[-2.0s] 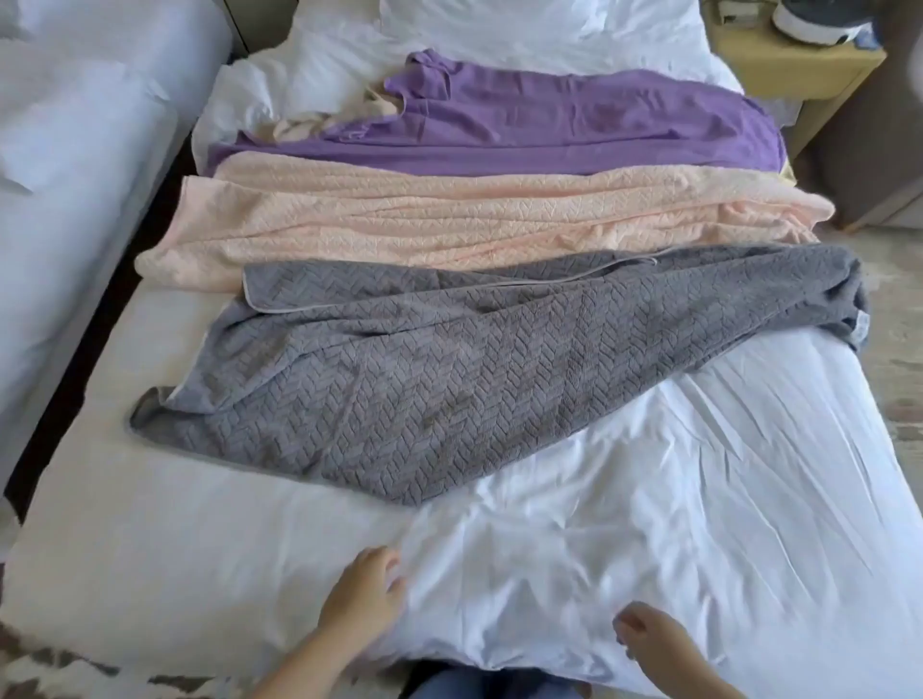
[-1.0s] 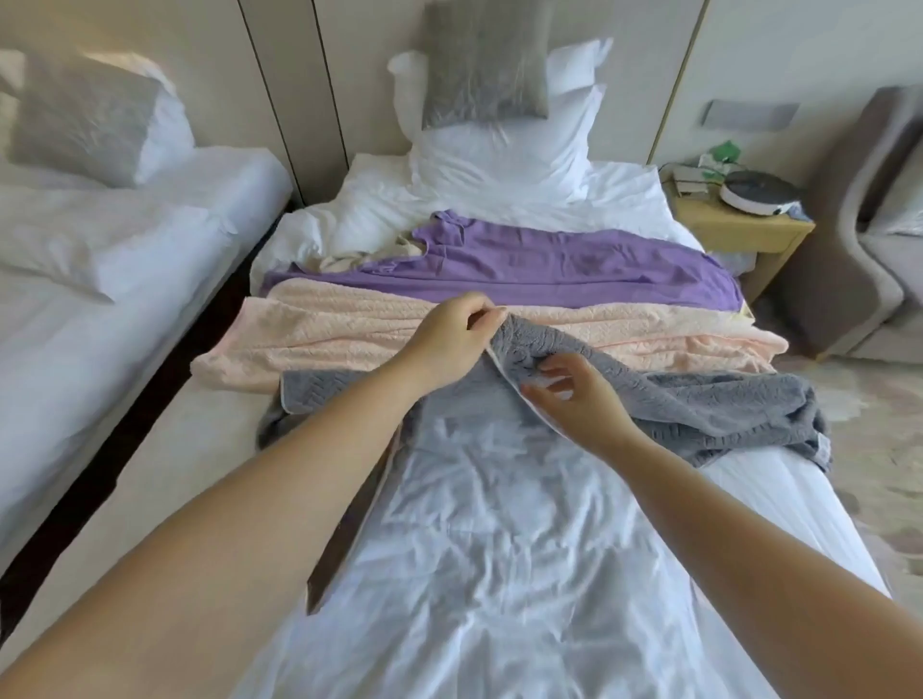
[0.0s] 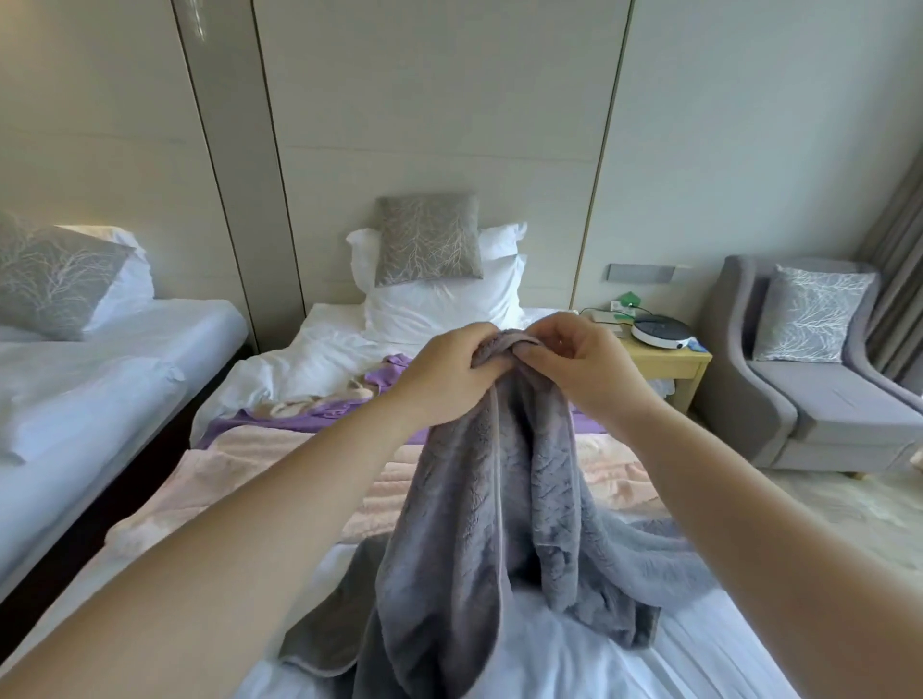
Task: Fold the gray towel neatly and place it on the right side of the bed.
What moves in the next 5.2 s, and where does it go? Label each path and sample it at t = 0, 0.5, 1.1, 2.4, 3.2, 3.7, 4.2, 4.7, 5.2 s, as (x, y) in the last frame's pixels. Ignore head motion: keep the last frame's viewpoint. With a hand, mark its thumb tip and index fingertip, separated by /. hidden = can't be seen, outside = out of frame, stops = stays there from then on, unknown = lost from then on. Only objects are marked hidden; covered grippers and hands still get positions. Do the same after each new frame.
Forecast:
gray textured towel: (483, 526) (497, 542) (506, 586) (550, 515) (518, 498) (527, 542) (521, 491) (495, 524) (515, 586)
left hand: (511, 353)/(504, 352) (484, 380)/(475, 373) (509, 338)/(512, 336) (562, 319)/(538, 297) (414, 299)/(407, 301) (551, 337)/(551, 358) (434, 246)/(441, 258) (412, 347)/(406, 333) (562, 420)/(541, 415)
right hand: (519, 348)/(522, 351) (560, 380)/(566, 390) (533, 443)/(534, 442) (548, 335)/(545, 317) (587, 376)/(593, 383) (580, 396)/(583, 395) (624, 472)/(645, 478) (618, 368)/(616, 376) (582, 433)/(588, 426)

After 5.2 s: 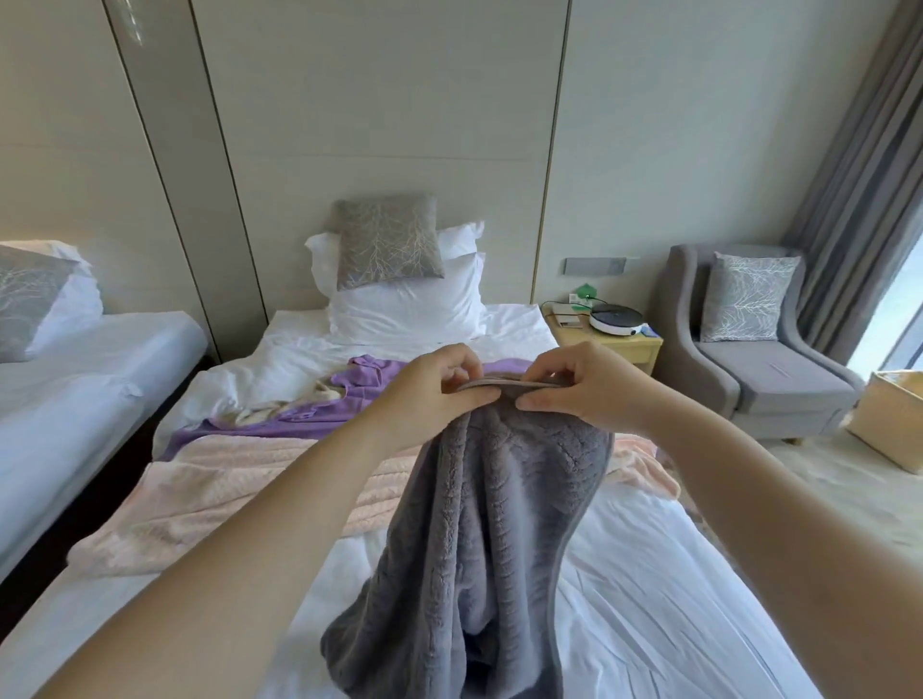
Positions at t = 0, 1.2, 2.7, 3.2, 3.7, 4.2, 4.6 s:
gray textured towel: (469, 548) (438, 539) (432, 518) (403, 515) (443, 552) (417, 503) (457, 546)
left hand: (496, 393)/(478, 389) (467, 355)/(472, 359) (418, 312)/(423, 303) (324, 248)/(352, 253) (456, 380)/(435, 391) (383, 250)/(371, 267) (486, 420)/(485, 330)
right hand: (514, 403)/(519, 396) (472, 368)/(480, 358) (477, 346)/(484, 333) (470, 412)/(470, 411) (460, 374)/(467, 356) (484, 456)/(482, 455) (470, 397)/(462, 395)

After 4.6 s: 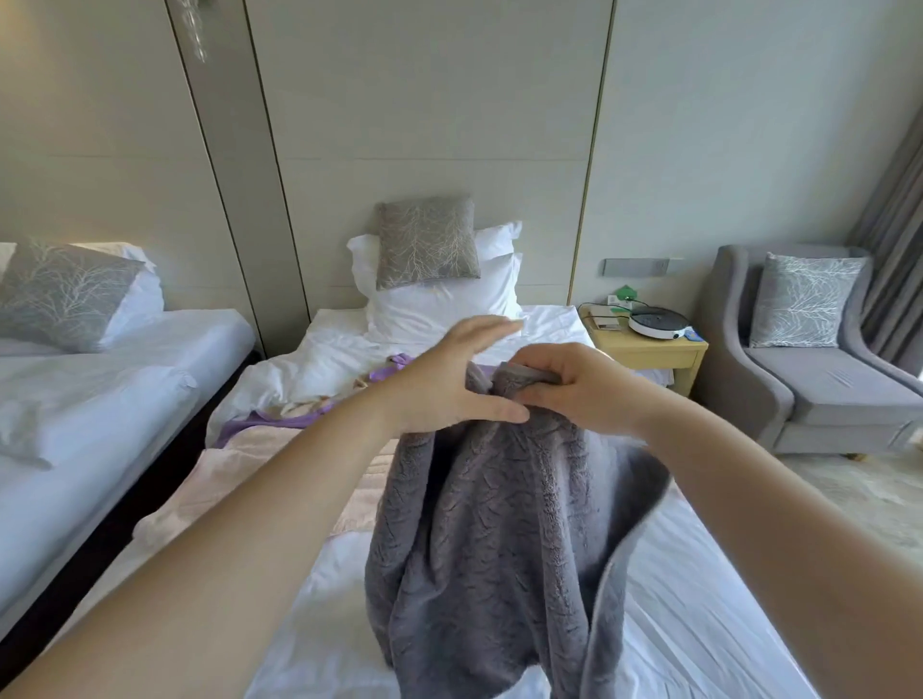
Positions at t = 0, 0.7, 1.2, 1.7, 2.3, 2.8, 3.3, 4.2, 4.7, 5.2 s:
gray textured towel: (498, 540) (473, 476) (510, 523) (497, 531) (479, 523) (450, 457) (446, 464) (462, 455) (458, 372) (454, 307)
left hand: (528, 418)/(528, 329) (452, 308)/(448, 308) (412, 332)/(378, 327) (482, 341)/(507, 345) (451, 323)/(464, 334) (324, 285)/(336, 293) (294, 285)/(318, 281) (334, 307)/(345, 300) (366, 249)/(375, 240) (362, 260)/(372, 248)
right hand: (511, 395)/(504, 392) (609, 444)/(626, 446) (605, 357)/(614, 345) (523, 366)/(505, 344) (520, 440)/(515, 426) (569, 383)/(588, 367) (586, 334)/(594, 297) (579, 332)/(597, 315) (555, 259)/(554, 254) (554, 282)/(558, 277)

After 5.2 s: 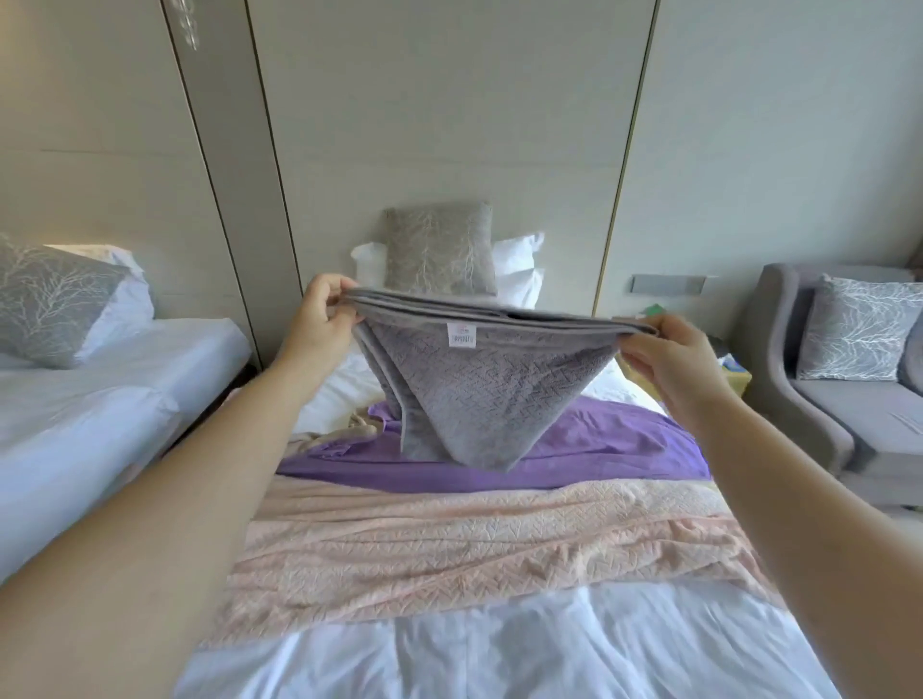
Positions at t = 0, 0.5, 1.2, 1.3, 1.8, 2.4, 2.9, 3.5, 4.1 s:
gray textured towel: (476, 375) (461, 659) outside outside outside outside outside outside outside
left hand: (348, 304)/(361, 290) outside outside outside outside outside outside (382, 666)/(369, 667) (392, 647)/(407, 616)
right hand: (619, 343)/(625, 336) outside outside outside outside outside outside (549, 686)/(561, 665) (526, 636)/(533, 654)

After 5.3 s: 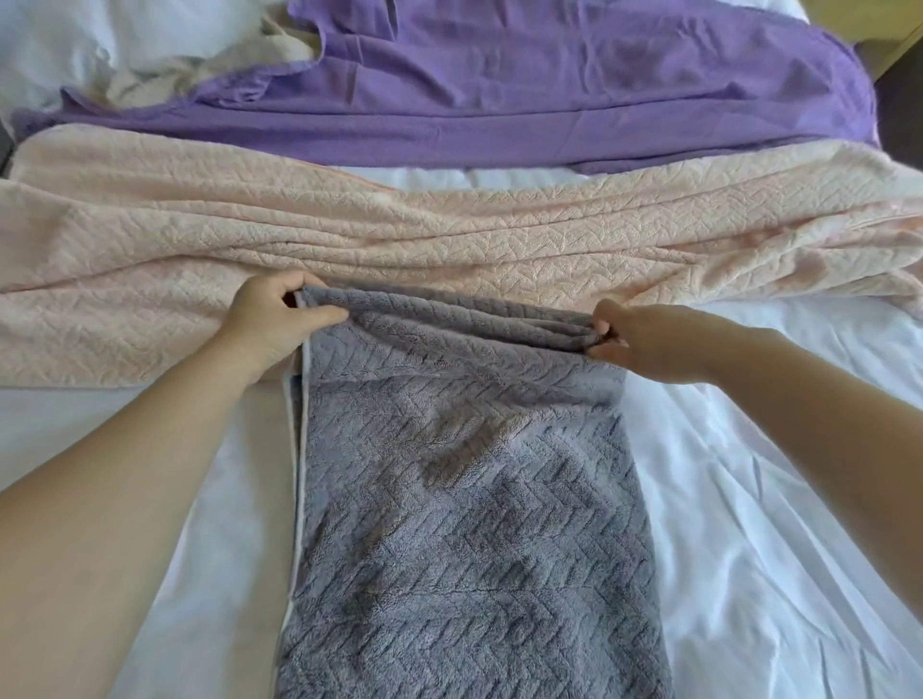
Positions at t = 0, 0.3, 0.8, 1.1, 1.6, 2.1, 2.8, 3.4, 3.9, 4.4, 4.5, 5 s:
gray textured towel: (473, 504) (473, 494) (478, 500) (478, 514) (482, 512) (480, 472) (470, 487) (468, 486) (477, 490) (485, 469) (488, 468) (477, 480)
left hand: (346, 310)/(330, 298) (338, 285)/(315, 285) (339, 325)/(325, 316) (345, 374)/(334, 365) (348, 366)/(335, 367) (322, 269)/(310, 261) (321, 271)/(309, 280) (325, 269)/(313, 285) (322, 297)/(312, 276) (322, 258)/(308, 246) (323, 265)/(316, 251) (403, 382)/(393, 335)
right hand: (587, 349)/(594, 332) (609, 330)/(606, 311) (630, 360)/(611, 337) (619, 346)/(631, 358) (631, 360)/(621, 365) (656, 259)/(646, 254) (602, 329)/(573, 335) (607, 362)/(597, 350) (622, 343)/(615, 329) (622, 277)/(640, 266) (617, 265)/(636, 251) (534, 381)/(552, 330)

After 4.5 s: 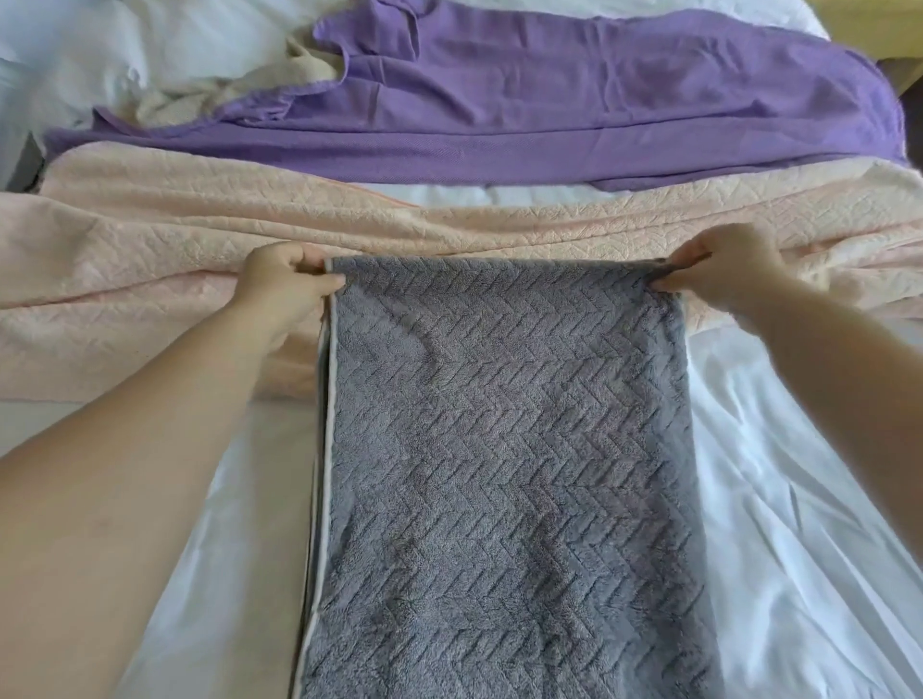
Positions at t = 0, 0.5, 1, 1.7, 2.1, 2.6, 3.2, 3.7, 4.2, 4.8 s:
gray textured towel: (505, 490) (493, 501) (500, 547) (500, 547) (500, 547) (502, 559) (509, 487) (509, 453) (512, 453) (511, 434)
left hand: (344, 281)/(337, 268) (422, 401)/(413, 353) (434, 507)/(428, 452) outside outside outside outside (357, 535)/(328, 577) (304, 657)/(279, 647) outside
right hand: (645, 284)/(665, 270) (557, 402)/(575, 350) (577, 505)/(590, 448) outside outside outside outside (695, 579)/(696, 581) (703, 625)/(707, 624) outside

